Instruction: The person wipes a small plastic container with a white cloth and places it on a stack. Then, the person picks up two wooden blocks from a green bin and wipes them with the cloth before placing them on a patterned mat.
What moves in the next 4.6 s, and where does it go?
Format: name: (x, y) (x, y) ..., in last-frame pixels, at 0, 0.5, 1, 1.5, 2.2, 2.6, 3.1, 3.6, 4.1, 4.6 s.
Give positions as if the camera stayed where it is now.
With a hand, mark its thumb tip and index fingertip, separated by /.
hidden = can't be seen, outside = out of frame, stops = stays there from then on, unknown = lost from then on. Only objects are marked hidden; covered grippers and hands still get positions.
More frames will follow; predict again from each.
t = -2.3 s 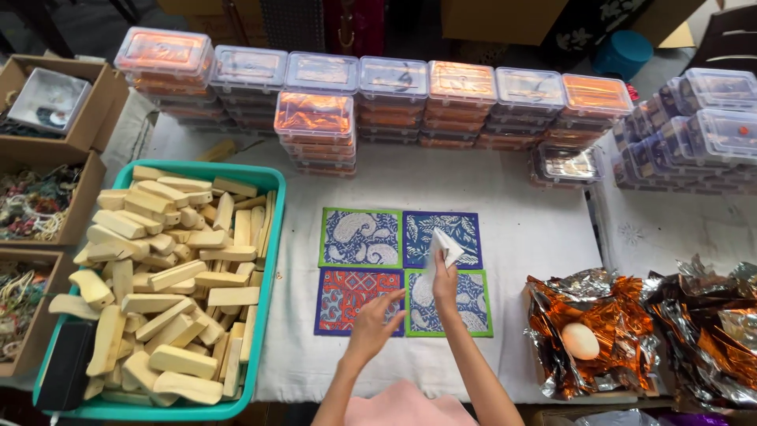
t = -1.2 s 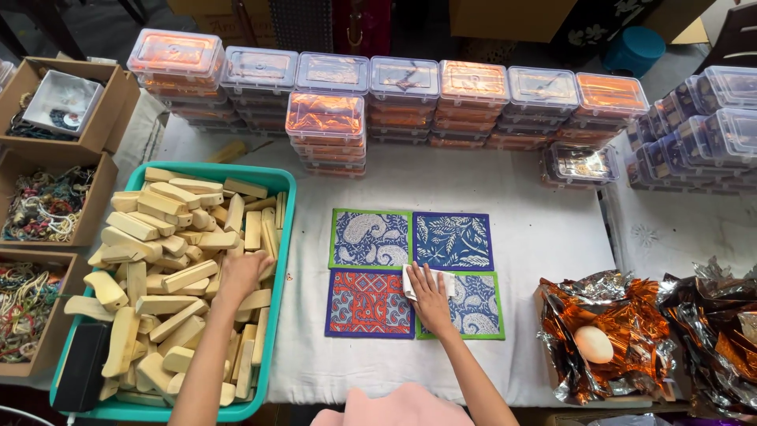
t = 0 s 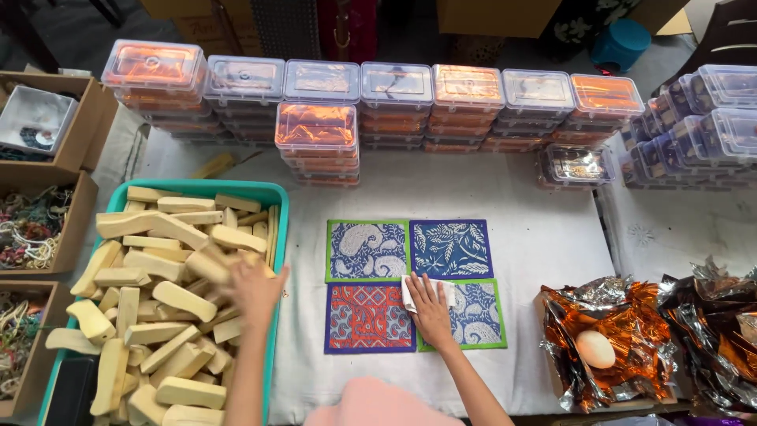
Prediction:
white cloth: (427, 292) (429, 293) (427, 293) (429, 295) (429, 292) (432, 296) (479, 299) (474, 306) (456, 298) (439, 301)
grooved wooden block: hidden hidden hidden hidden (245, 272) (234, 279) (409, 285) (411, 288) (406, 290) (406, 290)
pale wooden block: hidden hidden hidden hidden (259, 281) (260, 286) (438, 305) (478, 330) stops
left hand: (287, 268)/(257, 255) (223, 266)/(220, 262) (244, 257)/(215, 246) (284, 273)/(250, 255) (257, 277)/(238, 267) (254, 280)/(229, 280) (418, 289)/(402, 273) (425, 295)/(416, 283) (461, 313)/(454, 304) (396, 284)/(408, 282)
right hand: (410, 309)/(408, 276) (408, 308)/(409, 277) (408, 309)/(408, 277) (408, 310)/(408, 279) (406, 305)/(408, 279) (417, 302)/(414, 289) (502, 286)/(481, 282) (499, 294)/(481, 286) (468, 293)/(446, 289) (466, 289)/(453, 285)

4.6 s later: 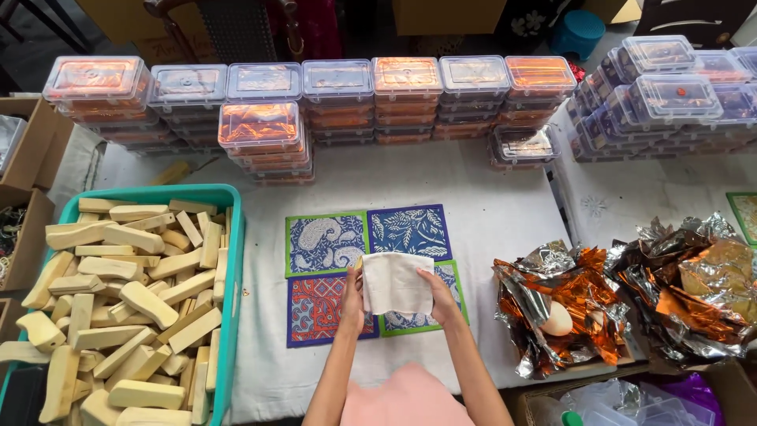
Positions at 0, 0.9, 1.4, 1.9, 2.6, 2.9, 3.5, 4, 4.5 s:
white cloth: (397, 283) (437, 272) (399, 278) (452, 244) (415, 257) (400, 255) (381, 277) (405, 284) (404, 267)
grooved wooden block: (357, 266) (362, 272) (390, 267) (375, 261) (368, 253) (397, 263) (384, 252) (400, 268) (411, 279)
left hand: (354, 269)/(367, 268) (368, 278)/(363, 266) (389, 284)/(382, 269) (365, 277)/(361, 267) (357, 271)/(349, 263) (396, 293)/(394, 274) (384, 283)/(357, 257) (392, 267)/(387, 251) (412, 298)/(401, 273)
right hand: (421, 269)/(411, 267) (455, 270)/(434, 256) (416, 268)/(394, 264) (482, 244)/(454, 224) (426, 253)/(404, 238) (416, 247)/(405, 241) (390, 262)/(383, 258) (415, 258)/(403, 256) (425, 254)/(403, 250)

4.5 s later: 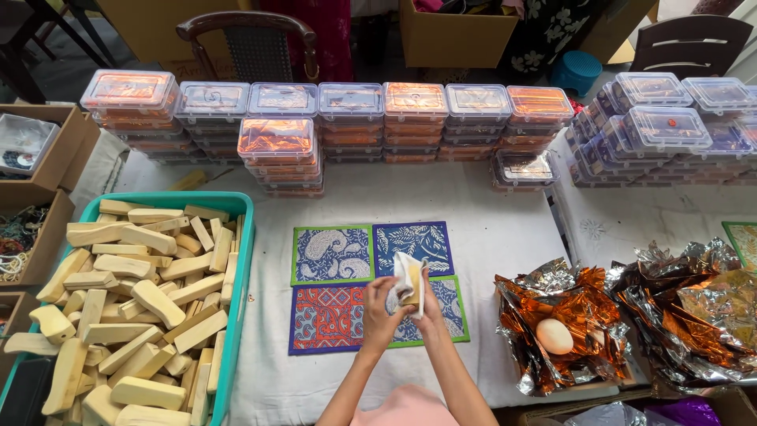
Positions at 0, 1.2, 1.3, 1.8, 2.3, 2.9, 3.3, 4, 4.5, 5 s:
white cloth: (406, 282) (410, 281) (408, 279) (394, 287) (396, 296) (405, 276) (383, 290) (417, 275) (394, 286) (404, 292)
grooved wooden block: (413, 292) (411, 296) (410, 300) (400, 286) (384, 280) (404, 297) (388, 270) (415, 295) (403, 273) (388, 291)
left hand: (414, 311)/(404, 284) (402, 304)/(402, 293) (412, 313)/(409, 300) (403, 307)/(367, 270) (379, 273)/(370, 256) (403, 308)/(373, 276) (388, 299)/(360, 278) (402, 305)/(401, 296) (402, 301)/(365, 274) (383, 290)/(364, 270)
right hand: (427, 269)/(406, 264) (424, 268)/(414, 269) (423, 268)/(411, 268) (409, 269)/(397, 267) (402, 274)/(394, 275) (427, 261)/(406, 260) (402, 271)/(388, 272) (431, 258)/(419, 264) (410, 269)/(395, 271) (411, 276)/(404, 278)

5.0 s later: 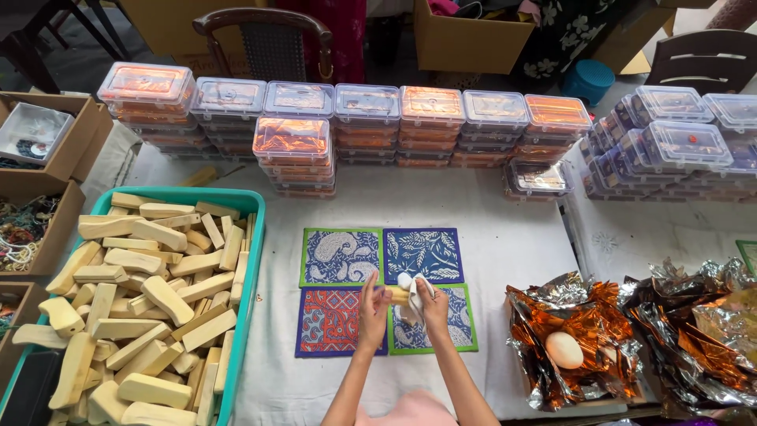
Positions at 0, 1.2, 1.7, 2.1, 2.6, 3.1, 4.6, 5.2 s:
white cloth: (413, 296) (412, 302) (449, 295) (467, 289) (467, 289) (429, 292) (405, 296) (439, 302)
grooved wooden block: (397, 295) (397, 296) (404, 296) (374, 285) stops
pale wooden block: hidden hidden (417, 304) (417, 304) (420, 302) (403, 283) (410, 280) (437, 319)
left hand: (393, 293)/(374, 272) (393, 298)/(380, 279) (395, 312)/(386, 300) (375, 298)/(363, 287) (419, 318)/(415, 300) (402, 297)/(394, 284) (401, 296)/(385, 276) (429, 332)/(431, 317)
right hand: (420, 280)/(413, 282) (415, 287)/(408, 289) (470, 286)/(456, 279) (483, 282)/(466, 271) (484, 285)/(468, 273) (451, 286)/(434, 278) (421, 284)/(406, 285) (455, 290)/(438, 290)

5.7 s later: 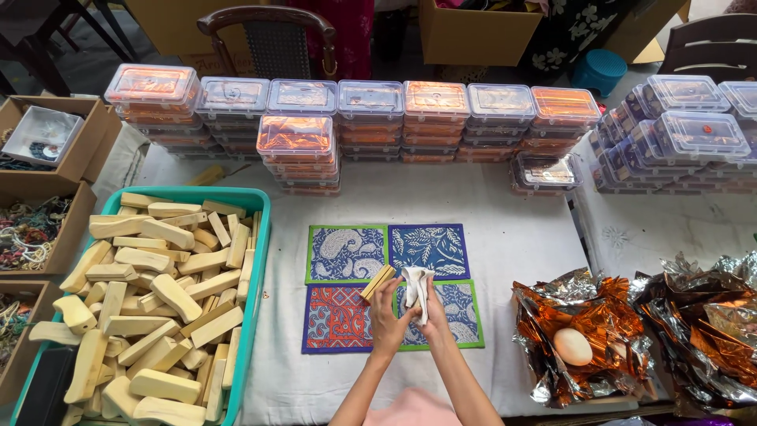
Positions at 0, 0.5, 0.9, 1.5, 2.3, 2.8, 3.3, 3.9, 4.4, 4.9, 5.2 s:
white cloth: (415, 290) (415, 296) (433, 295) (408, 297) (437, 289) (417, 295) (422, 295) (438, 288) (415, 295) (419, 290) (434, 284)
pale wooden block: (419, 296) (402, 272) (427, 304) (408, 279) (437, 306) (418, 303) (403, 292) (431, 302) (416, 276) (402, 287) (401, 283)
left hand: (419, 311)/(398, 278) (406, 299)/(388, 267) (421, 309)/(425, 295) (412, 310)/(387, 275) (434, 327)/(428, 300) (421, 318)/(402, 290) (393, 291)/(388, 276) (430, 322)/(421, 296) (401, 298)/(376, 281) (377, 298)/(369, 281) (376, 292)/(365, 279)
right hand: (431, 277)/(414, 275) (419, 281)/(411, 279) (448, 281)/(436, 283) (420, 280)/(407, 279) (454, 283)/(439, 280) (431, 284)/(417, 282) (430, 284)/(422, 285) (453, 279)/(432, 278) (425, 281)/(420, 275) (424, 285)/(423, 277) (453, 275)/(437, 270)

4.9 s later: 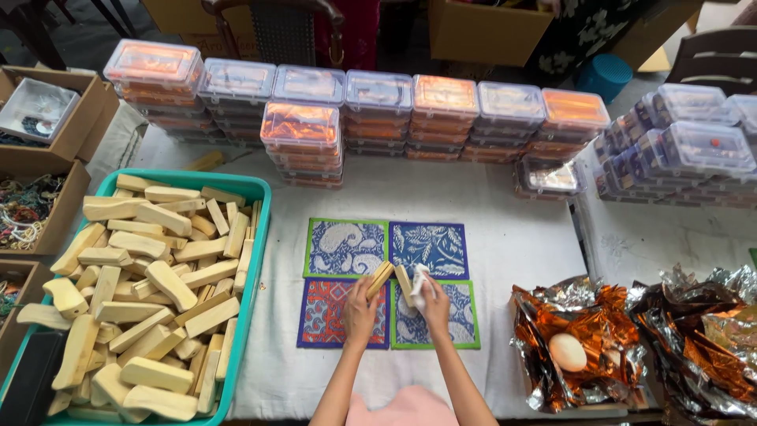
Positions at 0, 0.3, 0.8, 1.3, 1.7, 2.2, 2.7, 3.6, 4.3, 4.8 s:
white cloth: (419, 288) (435, 282) (449, 274) (404, 269) (417, 274) (412, 289) (434, 278) (405, 284) (419, 286) (437, 273)
grooved wooden block: (378, 279) (375, 272) (374, 257) (404, 283) (414, 291) (411, 268) (432, 301) (417, 272) (412, 298) (437, 298)
left hand: (377, 294)/(370, 275) (377, 287)/(366, 273) (373, 275)/(367, 265) (410, 304)/(407, 287) (418, 308)/(399, 277) (405, 277)/(390, 253) (428, 314)/(425, 300) (413, 301)/(381, 265) (412, 290)/(414, 284) (438, 321)/(427, 283)
right hand: (424, 282)/(424, 275) (454, 274)/(438, 268) (459, 271)/(443, 255) (422, 267)/(407, 261) (435, 271)/(418, 263) (425, 273)/(412, 277) (453, 270)/(437, 268) (424, 273)/(411, 266) (425, 269)/(424, 274) (452, 267)/(433, 265)

